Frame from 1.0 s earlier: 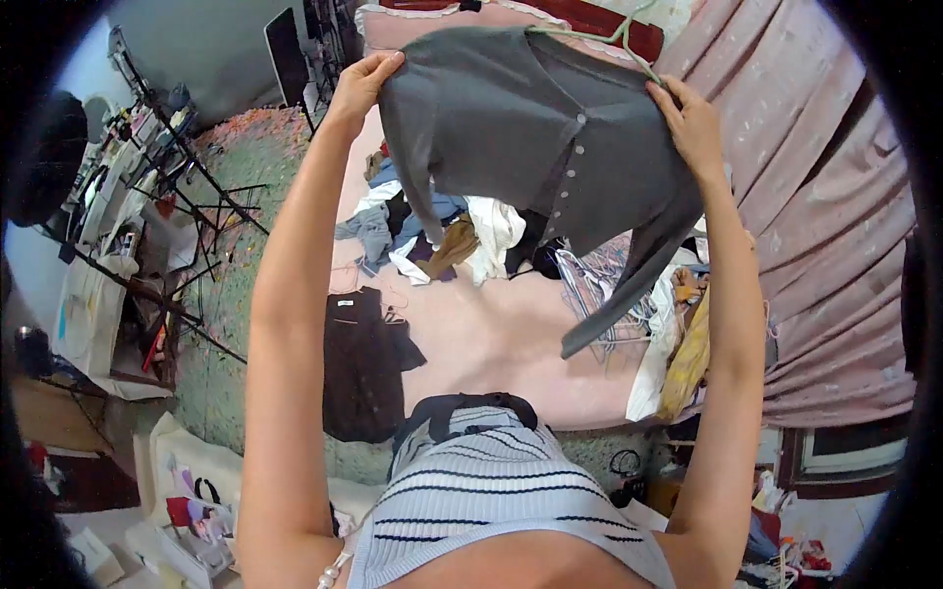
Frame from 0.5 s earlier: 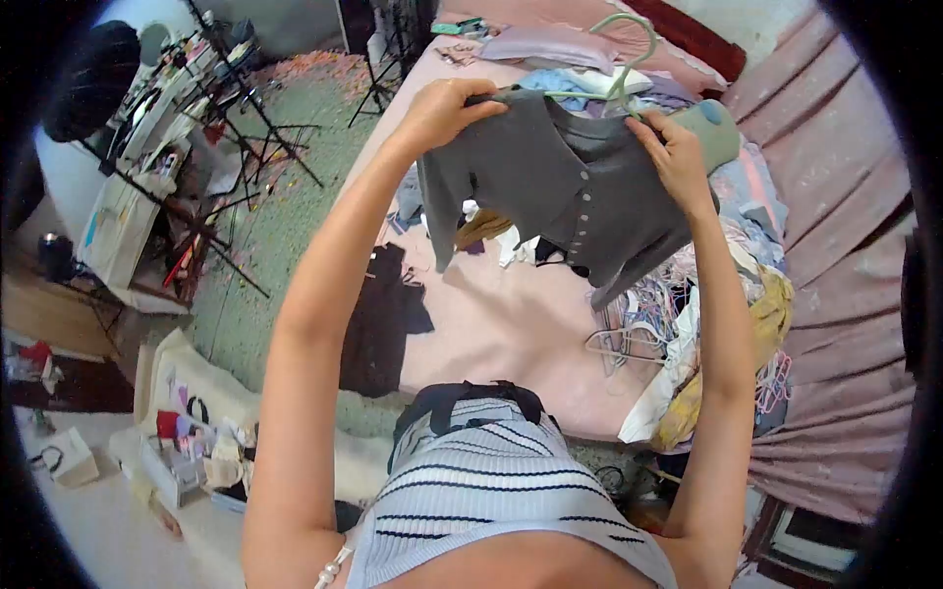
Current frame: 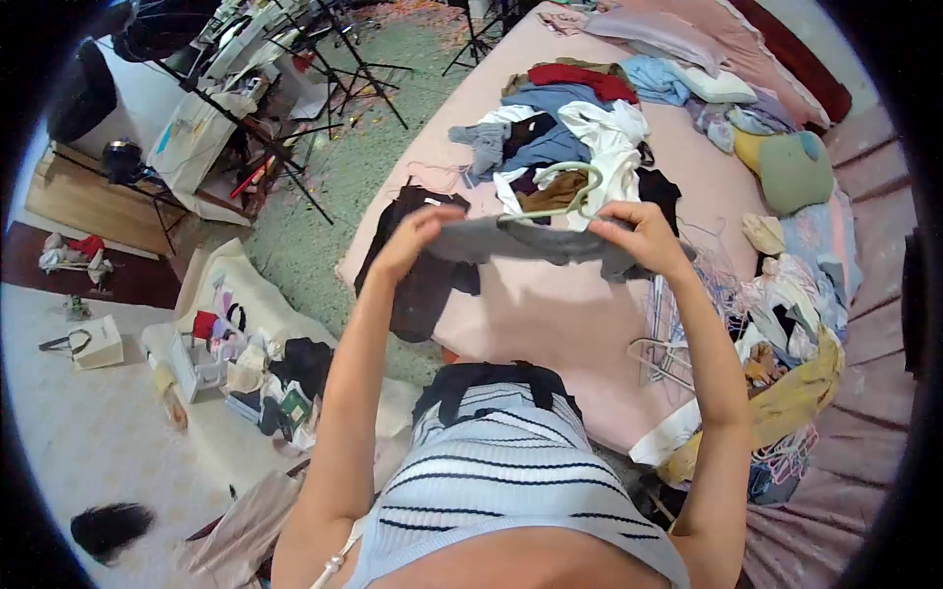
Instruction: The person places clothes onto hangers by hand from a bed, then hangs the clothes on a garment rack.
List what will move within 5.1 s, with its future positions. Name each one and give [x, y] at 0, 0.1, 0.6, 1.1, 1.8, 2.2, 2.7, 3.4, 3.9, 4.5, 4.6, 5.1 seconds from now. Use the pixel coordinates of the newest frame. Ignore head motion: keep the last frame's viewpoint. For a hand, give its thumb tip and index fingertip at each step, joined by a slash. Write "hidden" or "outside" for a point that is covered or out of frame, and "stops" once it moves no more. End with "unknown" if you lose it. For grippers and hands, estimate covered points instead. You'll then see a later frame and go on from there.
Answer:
gray buttoned cardigan on green hanger: [530, 241] [508, 260] [411, 264] [414, 246] [408, 236] [411, 235] [424, 231] [498, 274] [592, 440] [448, 565] outside [390, 580]
dark brown top on pink hanger: [420, 272] [420, 272] [420, 272] [420, 272] [420, 272] [399, 186] [395, 150] [378, 261] [556, 465] [463, 553] [447, 577] outside
empty pink hanger: [435, 174] [435, 174] [435, 174] [435, 174] [435, 174] [437, 179] [433, 180] [528, 222] [653, 445] outside outside outside
left hand: [448, 226]/[458, 217] [422, 272]/[435, 252] [366, 238]/[369, 241] [376, 227]/[378, 228] [375, 213]/[373, 210] [404, 169]/[403, 166] [395, 200]/[392, 200] [472, 222]/[478, 231] [623, 363]/[614, 359] [538, 553]/[546, 549] [525, 586]/outside outside
right hand: [598, 226]/[601, 224] [571, 231]/[574, 229] [441, 217]/[450, 218] [453, 204]/[456, 195] [445, 206]/[444, 201] [452, 211]/[451, 205] [461, 190]/[466, 188] [562, 302]/[576, 298] [591, 526]/[598, 529] outside outside [326, 569]/[333, 575]

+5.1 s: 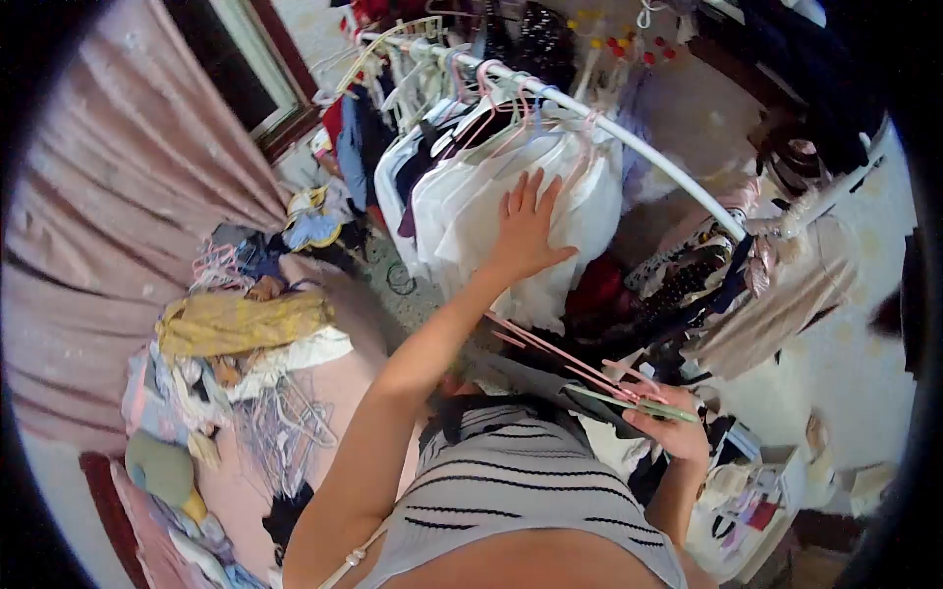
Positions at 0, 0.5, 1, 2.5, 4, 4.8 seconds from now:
gray buttoned cardigan on green hanger: [545, 390] [445, 347] [435, 345] [470, 213] [524, 242] [511, 230]
dark brown top on pink hanger: [494, 368] hidden hidden [502, 231] [549, 267] [513, 254]
empty pink hanger: [563, 350] [469, 318] [465, 347] [565, 217] [581, 223] [581, 223]
bunch of white and beige shirts on hangers: [542, 228] [551, 248] [610, 323] [560, 259] stops
left hand: [560, 239]/[547, 176] [515, 198]/[507, 154] [647, 319]/[668, 269] [521, 177]/[538, 161] [582, 184]/[589, 175] [551, 193]/[557, 178]
right hand: [625, 417]/[623, 398] [493, 397]/[503, 382] [449, 409]/[467, 396] [605, 180]/[606, 174] [587, 227]/[606, 225] [558, 204]/[584, 189]

